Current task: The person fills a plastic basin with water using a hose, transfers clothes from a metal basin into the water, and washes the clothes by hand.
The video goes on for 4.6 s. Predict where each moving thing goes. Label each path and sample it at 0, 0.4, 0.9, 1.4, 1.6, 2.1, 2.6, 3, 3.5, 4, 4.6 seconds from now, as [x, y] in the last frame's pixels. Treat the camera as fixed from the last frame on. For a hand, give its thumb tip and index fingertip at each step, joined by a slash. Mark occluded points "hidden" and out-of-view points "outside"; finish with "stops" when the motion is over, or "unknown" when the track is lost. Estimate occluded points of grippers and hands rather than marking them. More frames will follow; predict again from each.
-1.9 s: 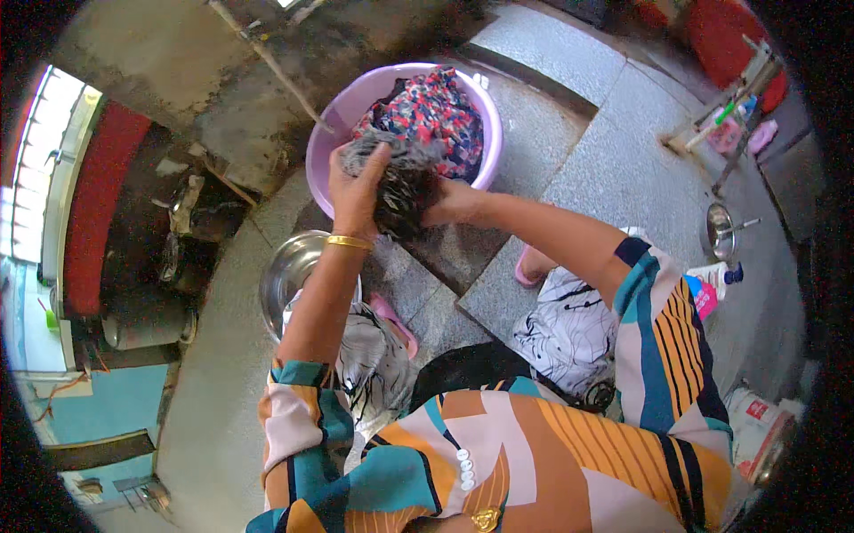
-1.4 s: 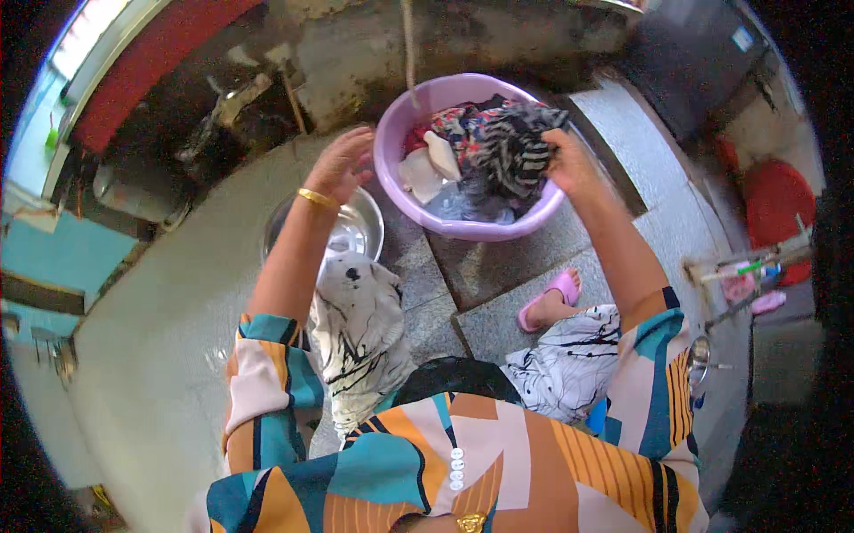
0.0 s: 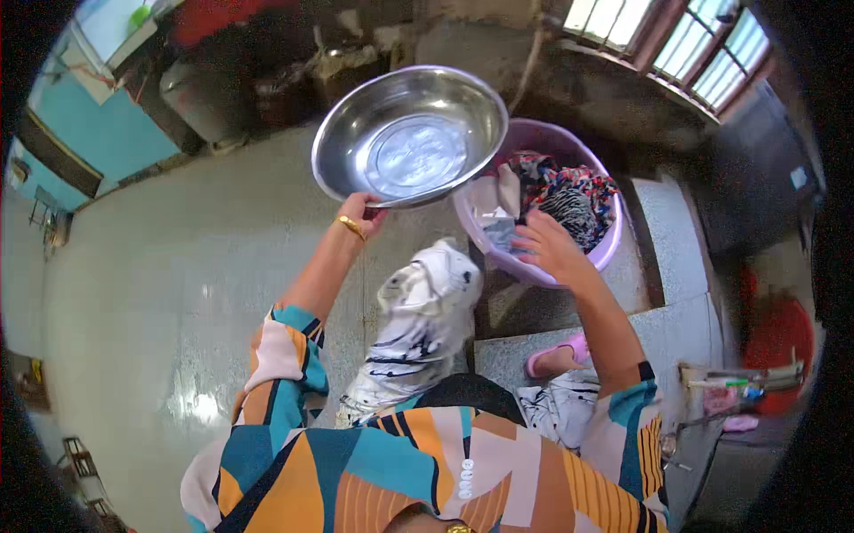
large stainless steel basin: [410, 137] [566, 138] [559, 169] [543, 154] [527, 153] [529, 154] [529, 154] [528, 152] [550, 176] [533, 190] [536, 229]
left hand: [370, 199]/[368, 203] [507, 172]/[508, 181] [454, 151]/[460, 152] [414, 147]/[420, 141] [418, 146]/[425, 141] [421, 146]/[429, 142] [423, 148]/[431, 142] [418, 146]/[427, 142] [418, 148]/[427, 141] [414, 144]/[422, 135] [459, 194]/[431, 157]
right hand: [543, 226]/[532, 218] [604, 203]/[597, 198] [567, 184]/[577, 176] [562, 148]/[565, 150] [549, 145]/[552, 145] [550, 144]/[548, 144] [548, 146]/[551, 144] [546, 145]/[549, 142] [573, 203]/[574, 202] [559, 263]/[554, 257] [571, 307]/[570, 303]

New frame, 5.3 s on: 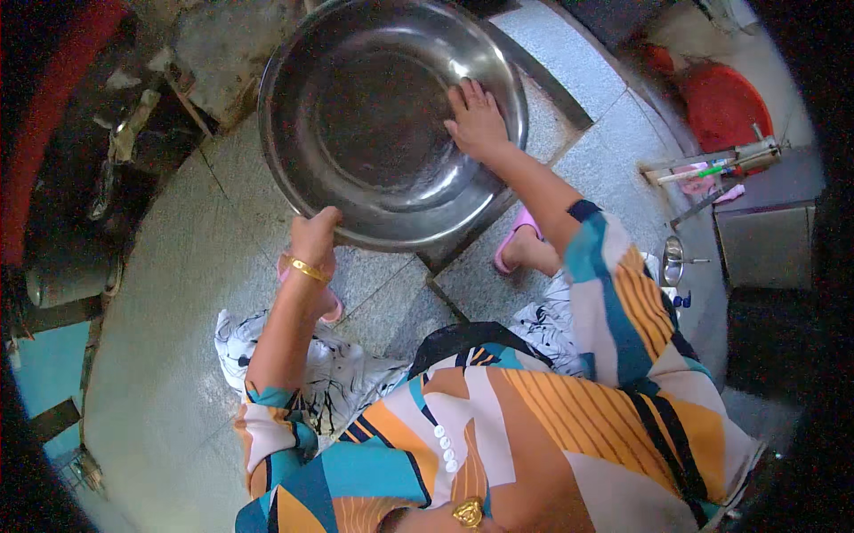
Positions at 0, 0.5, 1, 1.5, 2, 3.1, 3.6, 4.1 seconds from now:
large stainless steel basin: [391, 123] [338, 114] [427, 153] [438, 157] [418, 158] [480, 29] [410, 51] [299, 81]
left hand: [336, 209]/[335, 202] [315, 195]/[308, 182] [373, 229]/[374, 227] [381, 236]/[384, 229] [369, 237]/[371, 232] [446, 203]/[447, 178] [409, 251]/[417, 226] [429, 256]/[432, 243]
right hand: [452, 121]/[457, 87] [390, 201]/[390, 193] [380, 135]/[386, 102] [430, 146]/[418, 115] [420, 122]/[396, 101] [553, 49]/[558, 34] [532, 55]/[516, 2] [417, 64]/[416, 56]

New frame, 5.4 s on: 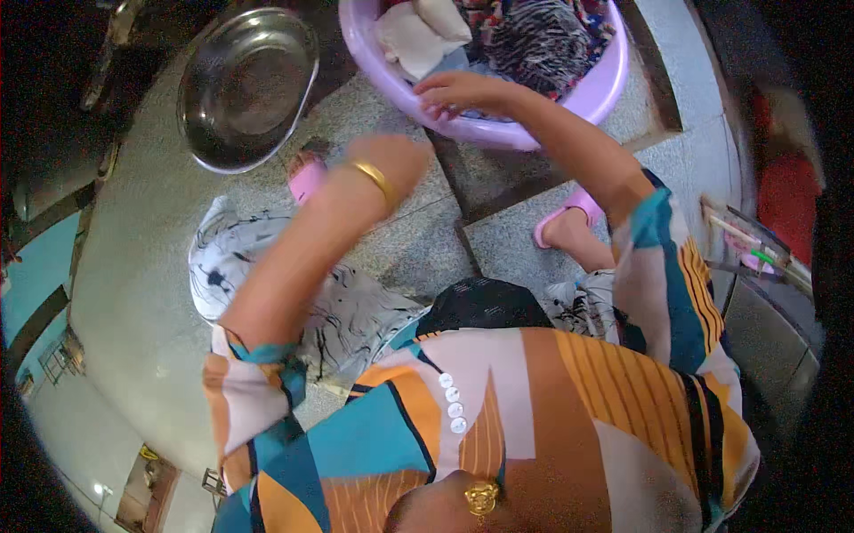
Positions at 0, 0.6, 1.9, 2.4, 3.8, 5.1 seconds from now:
white garment: [422, 35] [422, 35] [422, 35] [417, 27] [452, 47] [463, 55]
left hand: [409, 166]/[410, 158] [462, 162]/[481, 134] [421, 13]/outside [405, 37]/[403, 34] [436, 39]/[465, 37] [425, 28]/[453, 23]
right hand: [425, 105]/[418, 99] [467, 276]/[463, 265] [489, 116]/[483, 100] [460, 69]/[452, 45] [436, 49]/[444, 54] [500, 64]/[486, 37]

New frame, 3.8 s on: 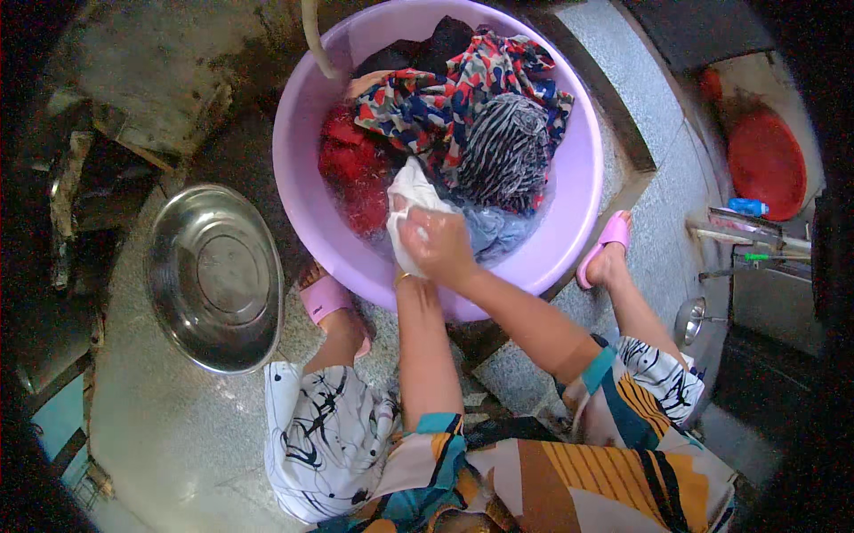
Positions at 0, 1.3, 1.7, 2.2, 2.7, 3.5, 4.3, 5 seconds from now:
white garment: [415, 207] [433, 228] [430, 206] [415, 198] [417, 188] [410, 211] [398, 199] [473, 220]
left hand: [395, 202]/[425, 183] [379, 192]/[407, 169] [392, 189]/[417, 158] [383, 201]/[388, 185] [362, 230]/[347, 227] [392, 199]/[419, 183] [380, 217]/[361, 221] [376, 204]/[394, 184]
right hand: [401, 229]/[410, 226] [485, 260]/[459, 215] [404, 230]/[424, 214] [452, 158]/[461, 159] [391, 229]/[388, 202] [416, 267]/[424, 242] [431, 216]/[412, 198] [536, 225]/[520, 202]

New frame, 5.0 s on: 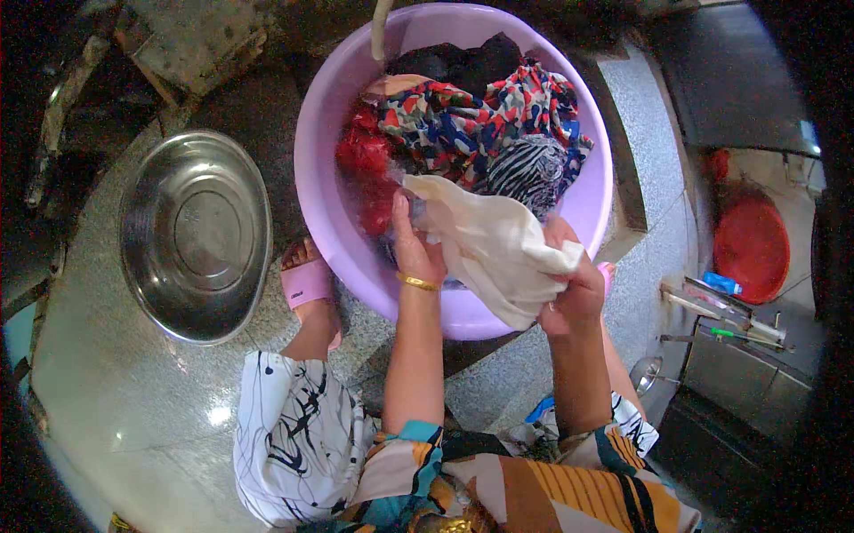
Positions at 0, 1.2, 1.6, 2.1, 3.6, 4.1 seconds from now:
white garment: [494, 247] [421, 181] [418, 200] [489, 214] [542, 217] [535, 242]
left hand: [392, 204]/[411, 188] [411, 199]/[369, 184] [412, 205]/[381, 197] [436, 208]/[471, 198] [571, 240]/[579, 228] [561, 247]/[556, 228]
right hand: [561, 269]/[552, 245] [468, 196]/[470, 176] [437, 229]/[429, 209] [540, 242]/[531, 214] [553, 176]/[548, 170] [520, 206]/[515, 201]

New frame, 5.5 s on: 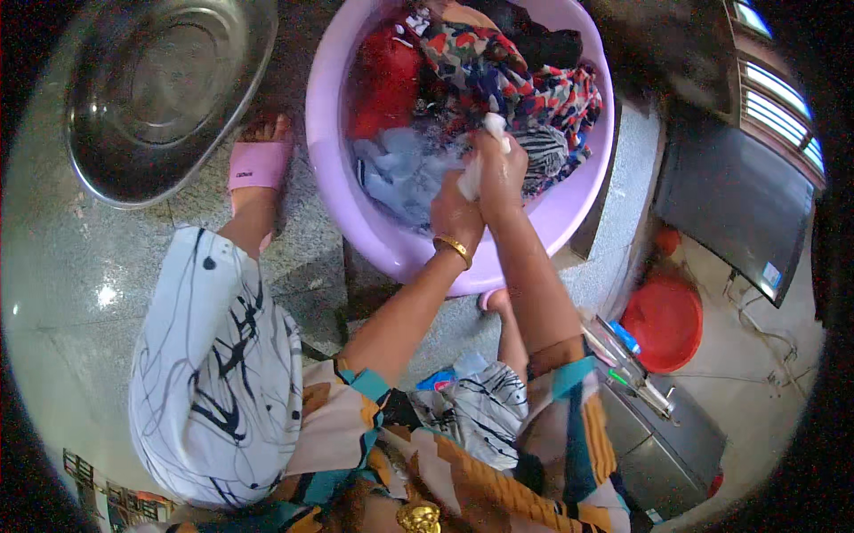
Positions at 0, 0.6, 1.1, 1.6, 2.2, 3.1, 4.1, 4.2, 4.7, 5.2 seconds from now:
white garment: [480, 160] [398, 144] [458, 173] [459, 151] [387, 122] [544, 233] [584, 295] [581, 304] [609, 333] [587, 252]
left hand: [490, 186]/[466, 170] [394, 161]/[376, 152] [412, 120]/[428, 119] [456, 126]/[472, 126] [452, 131]/[419, 99] [501, 183]/[535, 203] [600, 344]/[592, 314] [597, 342]/[588, 315] [617, 323]/[612, 312] [562, 286]/[567, 253]
right hand: [472, 137]/[473, 141] [403, 168]/[410, 144] [487, 184]/[487, 151] [450, 185]/[449, 165] [434, 143]/[436, 142] [570, 279]/[587, 226] [612, 273]/[629, 233] [615, 283]/[622, 238] [662, 332]/[655, 279] [592, 254]/[592, 241]

